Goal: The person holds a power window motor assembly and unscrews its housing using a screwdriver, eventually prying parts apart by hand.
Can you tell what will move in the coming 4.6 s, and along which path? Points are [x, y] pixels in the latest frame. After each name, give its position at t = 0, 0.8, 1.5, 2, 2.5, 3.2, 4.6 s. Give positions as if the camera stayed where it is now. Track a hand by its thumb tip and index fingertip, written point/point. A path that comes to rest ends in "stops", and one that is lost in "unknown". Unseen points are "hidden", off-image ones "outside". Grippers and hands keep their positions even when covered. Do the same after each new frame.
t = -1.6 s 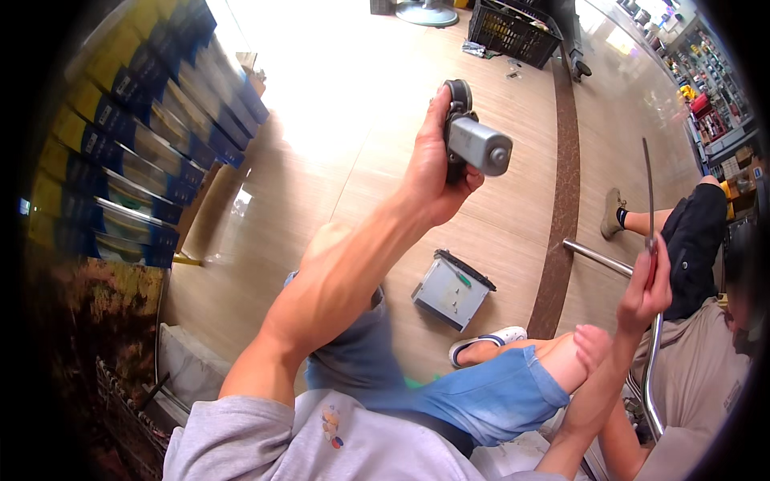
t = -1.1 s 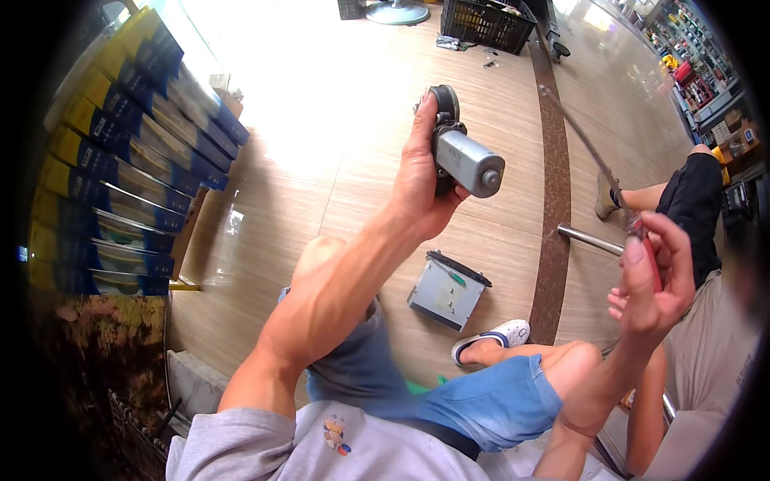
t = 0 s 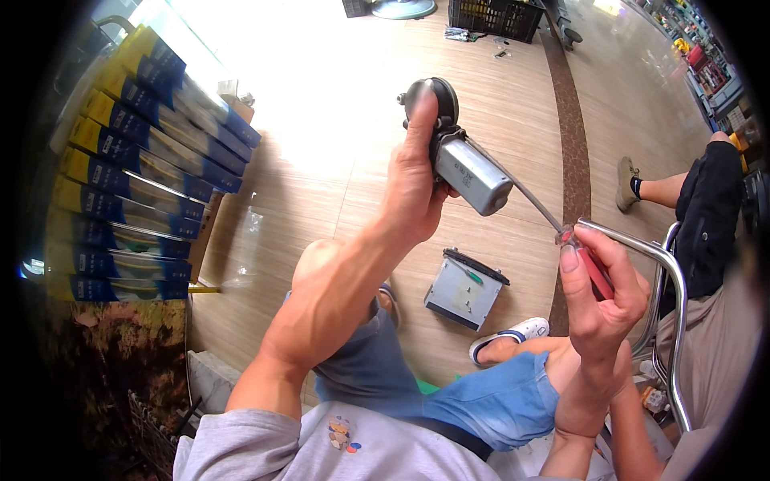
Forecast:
black and silver power window motor: [454, 149] [447, 142] [445, 145] [455, 145] [449, 147] [456, 148] [431, 148]
long red-handled screwdriver: [553, 224] [543, 221] [540, 223] [549, 230] [533, 234] [530, 239] [503, 225]
left hand: [421, 93]/[456, 132] [412, 89]/[451, 123] [414, 90]/[450, 124] [435, 96]/[453, 124] [449, 99]/[454, 123] [462, 108]/[460, 127] [448, 111]/[440, 133]
right hand: [570, 251]/[579, 228] [552, 252]/[567, 228] [550, 255]/[565, 232] [556, 261]/[573, 235] [561, 253]/[538, 249] [552, 262]/[531, 253] [504, 255]/[509, 222]

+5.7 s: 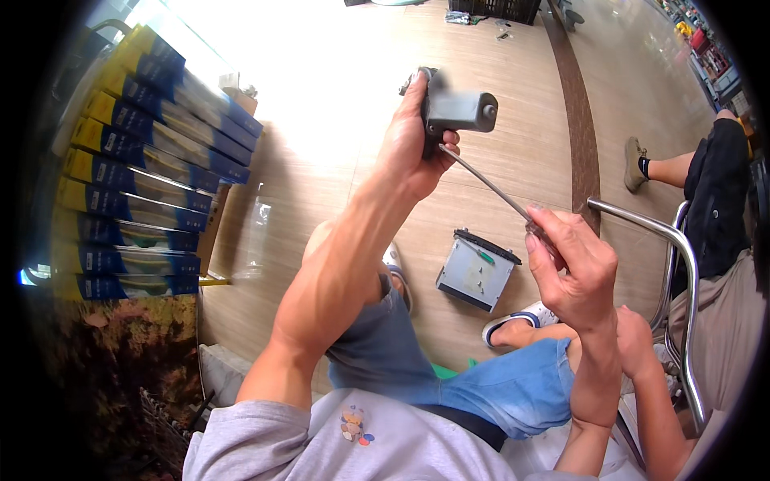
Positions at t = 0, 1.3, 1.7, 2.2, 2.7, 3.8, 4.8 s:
black and silver power window motor: [445, 111] [459, 115] [466, 124] [457, 135] [456, 129] stops
long red-handled screwdriver: [521, 212] [530, 201] [531, 220] [514, 230] [506, 221] [514, 227] [496, 217]
left hand: [422, 73]/[439, 93] [453, 70]/[464, 107] [463, 86]/[466, 113] [459, 97]/[460, 126] [456, 94]/[457, 121] [459, 94]/[458, 120] [452, 85]/[453, 114]
right hand: [536, 239]/[535, 210] [560, 228]/[554, 203] [538, 234]/[541, 205] [535, 228]/[511, 236] [521, 244]/[506, 215] [521, 235]/[512, 213] [510, 225]/[507, 225]

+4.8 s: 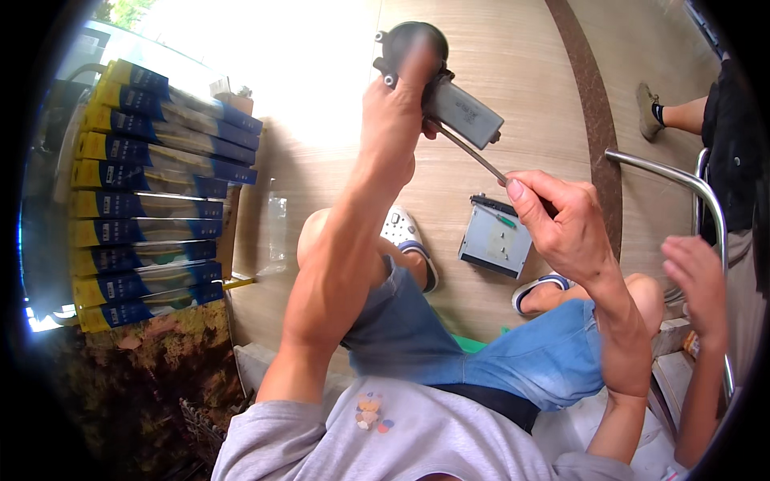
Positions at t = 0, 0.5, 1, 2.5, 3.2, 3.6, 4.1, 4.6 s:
black and silver power window motor: [440, 89] [430, 83] [434, 77] [425, 74] stops
long red-handled screwdriver: [502, 179] [526, 163] [541, 162] [530, 148] stops
left hand: [427, 46]/[438, 75] [390, 42]/[421, 65] [400, 43]/[427, 62] [390, 41]/[415, 54] stops
right hand: [517, 187]/[515, 187] [551, 191]/[538, 156] [556, 181]/[553, 155] [545, 161]/[542, 139] [539, 161]/[533, 138] [543, 167]/[540, 145] stops

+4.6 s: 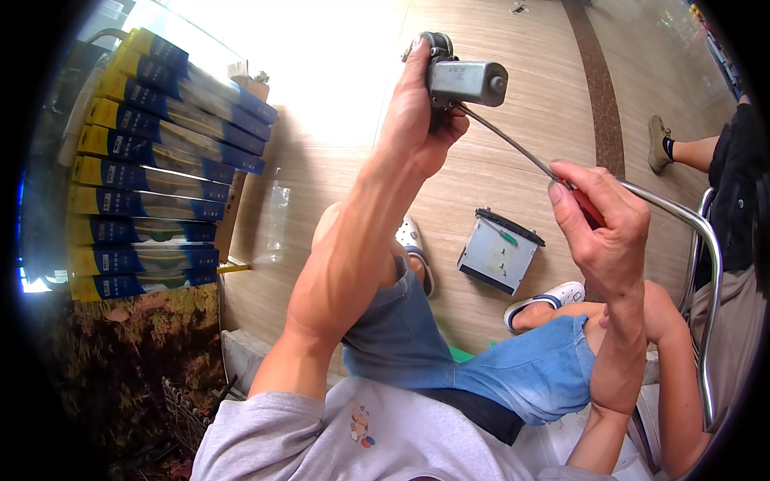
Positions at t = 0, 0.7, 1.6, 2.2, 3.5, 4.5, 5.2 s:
black and silver power window motor: [452, 79] [479, 94] [478, 110] [483, 113] [505, 108] [517, 119] [519, 166]
long red-handled screwdriver: [547, 171] [556, 186] [537, 213] [526, 209] [525, 244] [541, 245] [686, 172]
left hand: [422, 43]/[443, 61] [460, 52]/[477, 84] [471, 69]/[473, 95] [485, 77]/[486, 100] [478, 60]/[494, 70] [532, 104]/[531, 104] [545, 167]/[533, 151]
right hand: [559, 188]/[559, 167] [570, 210]/[568, 189] [544, 212]/[533, 214] [533, 231]/[537, 201] [514, 253]/[521, 245] [548, 258]/[545, 254] [667, 161]/[663, 156]

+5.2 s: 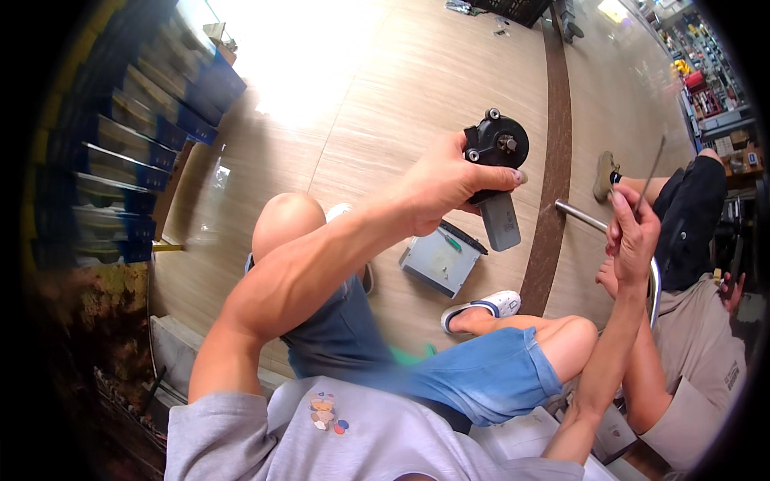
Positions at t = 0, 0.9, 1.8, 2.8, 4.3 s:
black and silver power window motor: [497, 174] [525, 199] [520, 192] [522, 206] [527, 204]
long red-handled screwdriver: [639, 202] [586, 177] [582, 183] [578, 204] [574, 210]
small silver screw: hidden [548, 169] [544, 172] [543, 196] [548, 202]
left hand: [525, 179]/[511, 163] [535, 219]/[522, 192] [526, 208]/[507, 186] [512, 226]/[500, 201] [508, 222]/[502, 200]
right hand: [624, 191]/[620, 186] [554, 180]/[554, 175] [550, 176]/[549, 173] [549, 199]/[543, 195] [562, 197]/[554, 187]

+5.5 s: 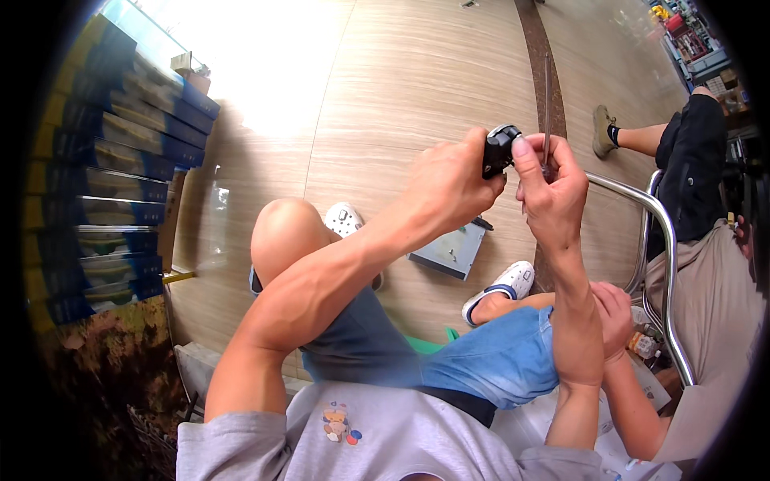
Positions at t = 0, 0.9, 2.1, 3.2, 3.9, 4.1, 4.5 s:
black and silver power window motor: [498, 153] [507, 157] [499, 119] [509, 131] [501, 151] [479, 143] [512, 153]
long red-handled screwdriver: [547, 150] [554, 147] [465, 248] [636, 230] [655, 117] [656, 148] [590, 183]
small silver screw: hidden hidden hidden [480, 55] [488, 89] [463, 81] [504, 96]
left hand: [496, 174]/[479, 153] [506, 182]/[486, 161] [508, 102]/[507, 100] [531, 161]/[524, 120] [513, 180]/[500, 139] [502, 170]/[485, 129] [531, 184]/[515, 144]
right hand: [519, 138]/[519, 150] [526, 137]/[533, 139] [456, 259]/[466, 253] [614, 208]/[615, 203] [616, 107]/[616, 97] [614, 127]/[614, 117] [538, 171]/[545, 159]

